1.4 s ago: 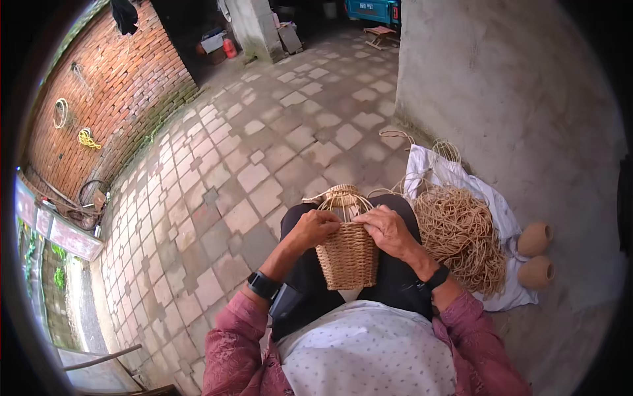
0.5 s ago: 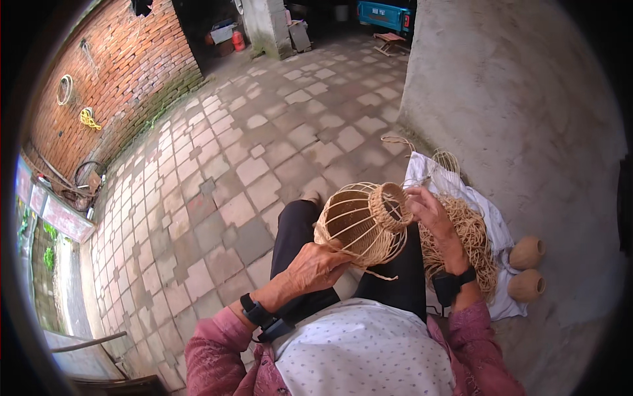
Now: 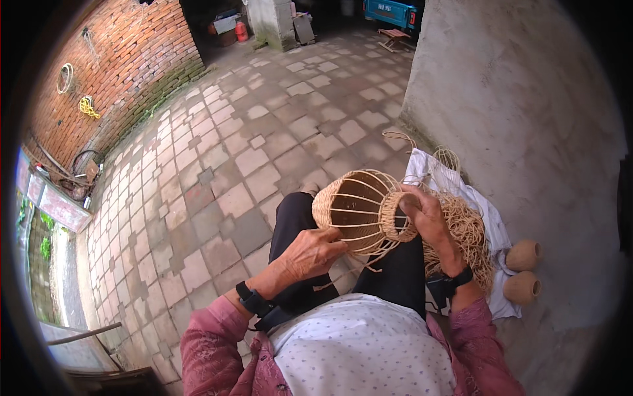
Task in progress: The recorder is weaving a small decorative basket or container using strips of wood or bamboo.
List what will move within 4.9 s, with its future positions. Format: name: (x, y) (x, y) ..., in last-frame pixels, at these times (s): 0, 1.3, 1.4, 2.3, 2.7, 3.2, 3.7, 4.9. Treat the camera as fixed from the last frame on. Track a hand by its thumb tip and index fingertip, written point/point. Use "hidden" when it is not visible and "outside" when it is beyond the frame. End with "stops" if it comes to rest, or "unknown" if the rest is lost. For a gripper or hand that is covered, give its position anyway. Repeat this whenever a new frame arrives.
partly woven wicker basket: (362, 212) (345, 212) (341, 211) (355, 232) (350, 234) (350, 233) (349, 234) (344, 240)
left hand: (333, 253)/(341, 249) (320, 231)/(313, 223) (313, 225)/(309, 222) (331, 218)/(328, 211) (343, 205)/(339, 207) (345, 213)/(343, 199) (345, 215)/(341, 209) (251, 223)/(248, 238)
right hand: (401, 206)/(397, 188) (385, 236)/(388, 221) (390, 235)/(396, 222) (365, 271)/(373, 246) (378, 250)/(380, 229) (369, 232)/(363, 225) (367, 238)/(362, 233) (363, 248)/(359, 245)

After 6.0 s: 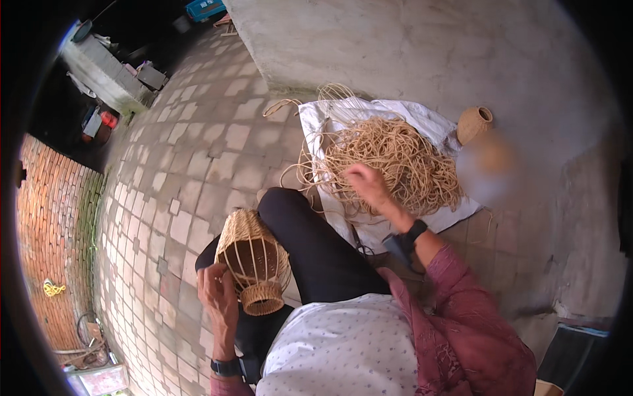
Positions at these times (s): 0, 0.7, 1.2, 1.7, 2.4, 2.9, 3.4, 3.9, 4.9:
partly woven wicker basket: (252, 260) (238, 273) (241, 269) (258, 249) (253, 255) stops
long tan weaving strand: (294, 178) (294, 178) (297, 180) (435, 152) (482, 141) (290, 260) (285, 257) (238, 240) (247, 258)
left hand: (226, 274)/(223, 270) (213, 297)/(214, 300) (220, 304)/(222, 302) (234, 263)/(234, 263) (210, 282)/(208, 276) (274, 266)/(278, 266) (293, 270)/(301, 269) (109, 298)/(112, 297) (242, 279)/(241, 263)
right hand: (347, 176)/(346, 176) (357, 223)/(357, 215) (328, 201)/(324, 187) (444, 162)/(452, 158) (473, 93)/(463, 97) (290, 265)/(286, 255) (290, 269)/(281, 250) (367, 193)/(368, 193) (261, 275)/(264, 265)

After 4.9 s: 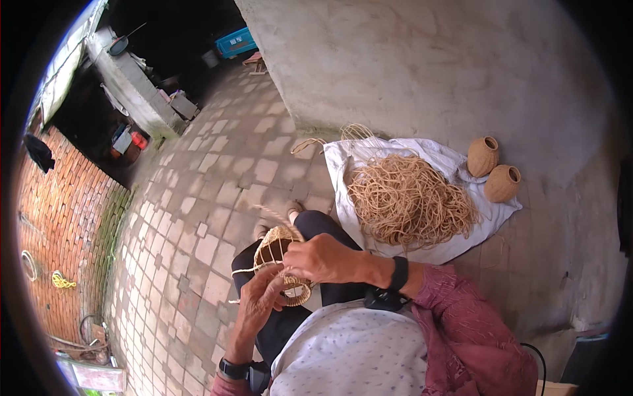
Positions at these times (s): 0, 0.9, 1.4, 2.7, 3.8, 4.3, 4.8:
partly woven wicker basket: (281, 261) (285, 264) (291, 263) stops
long tan weaving strand: (280, 259) (241, 274) (227, 300) (215, 305) (213, 296) (213, 285) (219, 281)
left hand: (273, 278)/(273, 266) (222, 301)/(219, 294) (259, 285)/(267, 285) (279, 279)/(277, 279) (280, 265)/(278, 263) (281, 268)/(280, 264) (291, 257)/(287, 253)
right hand: (290, 274)/(294, 265) (281, 230)/(291, 236) (274, 242)/(277, 230) (275, 258)/(270, 253) (270, 244)/(271, 244) (285, 243)/(280, 231) (293, 237)/(293, 238)

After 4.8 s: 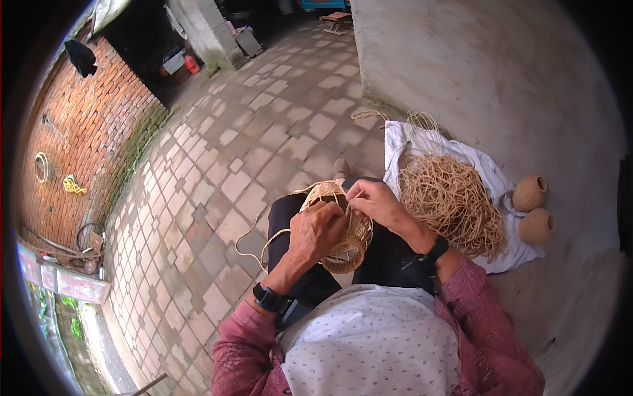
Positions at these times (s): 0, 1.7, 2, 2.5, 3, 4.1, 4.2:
long tan weaving strand: (255, 223) (261, 229) (262, 229) (262, 233) (265, 232) (271, 233) (271, 234)
left hand: (343, 220)/(341, 215) (326, 219)/(320, 208) (334, 215)/(335, 211) (323, 223)/(323, 221) (330, 221)/(330, 214) (320, 242)/(321, 219) (319, 242)/(319, 220)
right hand: (350, 201)/(349, 202) (365, 196)/(367, 192) (356, 200)/(354, 202) (350, 216)/(350, 214) (347, 222)/(347, 219) (359, 222)/(356, 224) (358, 222)/(355, 224)

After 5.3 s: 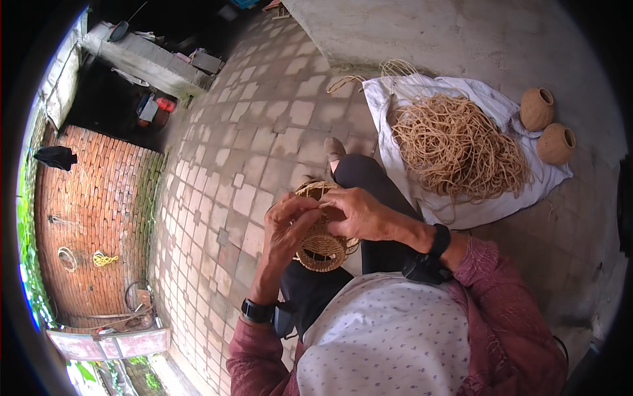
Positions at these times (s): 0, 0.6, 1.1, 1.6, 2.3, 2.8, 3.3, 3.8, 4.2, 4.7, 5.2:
partly woven wicker basket: (322, 227) (320, 224) (323, 225) (322, 223) (324, 221) (309, 231) (319, 225) (322, 224) (323, 226) (326, 234) (323, 236)
long tan weaving strand: hidden hidden (239, 261) (238, 262) (240, 258) (231, 263) (239, 257) (243, 255) (249, 252) hidden hidden
left hand: (316, 213)/(317, 209) (273, 236)/(275, 229) (305, 238)/(306, 236) (299, 215)/(297, 216) (332, 235)/(318, 207) (284, 210)/(281, 196) (284, 217)/(285, 213) (300, 217)/(295, 214) (306, 219)/(303, 215) (302, 229)/(301, 225) (314, 220)/(314, 214)
right hand: (325, 219)/(323, 208) (334, 202)/(334, 201) (337, 199)/(340, 200) (340, 206)/(343, 205) (373, 203)/(380, 204) (317, 195)/(316, 187) (315, 206)/(321, 203) (317, 201)/(321, 201) (311, 194)/(301, 179) (304, 210)/(294, 201) (315, 201)/(303, 197)

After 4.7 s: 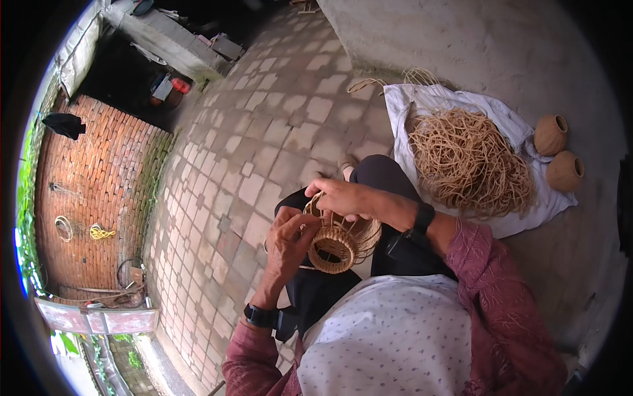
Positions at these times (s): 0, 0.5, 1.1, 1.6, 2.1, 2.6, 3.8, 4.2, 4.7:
left hand: (316, 226)/(315, 221) (333, 217)/(333, 211) (322, 212)/(321, 210) (319, 219)/(320, 215) (321, 216)/(321, 212) (323, 218)/(322, 211) (331, 221)/(331, 216) stops
right hand: (321, 206)/(310, 196) (333, 198)/(321, 192) (342, 211)/(340, 209) (340, 218)/(338, 215) (338, 217)/(341, 218) (337, 219)/(340, 213) (348, 213)/(337, 195) (344, 223)/(334, 194) (343, 221)/(333, 192)

